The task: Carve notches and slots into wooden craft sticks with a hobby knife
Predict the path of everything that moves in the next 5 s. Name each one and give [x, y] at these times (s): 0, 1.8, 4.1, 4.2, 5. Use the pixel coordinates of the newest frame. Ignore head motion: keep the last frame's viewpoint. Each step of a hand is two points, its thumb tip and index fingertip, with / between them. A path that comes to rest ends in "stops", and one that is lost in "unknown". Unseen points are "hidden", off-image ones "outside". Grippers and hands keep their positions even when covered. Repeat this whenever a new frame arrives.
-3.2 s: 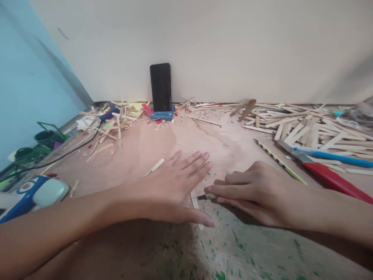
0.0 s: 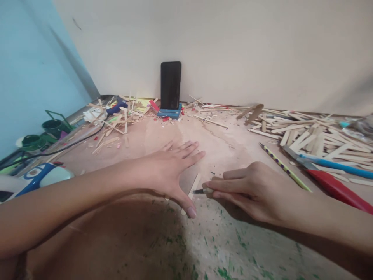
hobby knife: [209, 191] hidden [218, 172] [211, 171] [211, 168]
plain wooden craft stick: [193, 190] [203, 195] stops
left hand: [194, 214]/[202, 151] [197, 142]/[190, 135] [215, 177]/[222, 186] [233, 127]/[218, 135] [151, 59]/[148, 67]

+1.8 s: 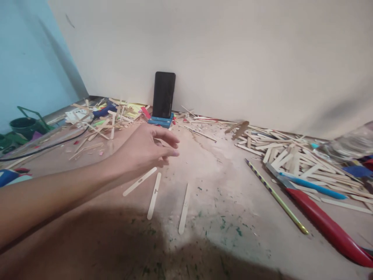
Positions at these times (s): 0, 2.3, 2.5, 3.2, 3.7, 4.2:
hobby knife: hidden [206, 187] [199, 185] stops
left hand: [186, 155]/[180, 146] [201, 198]/[208, 207] [222, 146]/[207, 151] [146, 66]/[143, 73] [107, 49]/[108, 57] [103, 58]/[105, 65]

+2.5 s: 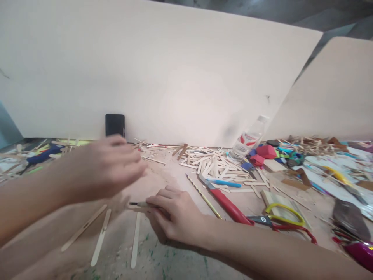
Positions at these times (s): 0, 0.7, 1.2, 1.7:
left hand: [142, 172]/[140, 176] [91, 110]/[89, 114] [46, 95]/[49, 100] [41, 102]/[45, 107]
right hand: [143, 218]/[146, 207] [147, 212]/[146, 205] [147, 209]/[146, 204] [149, 206]/[144, 205]

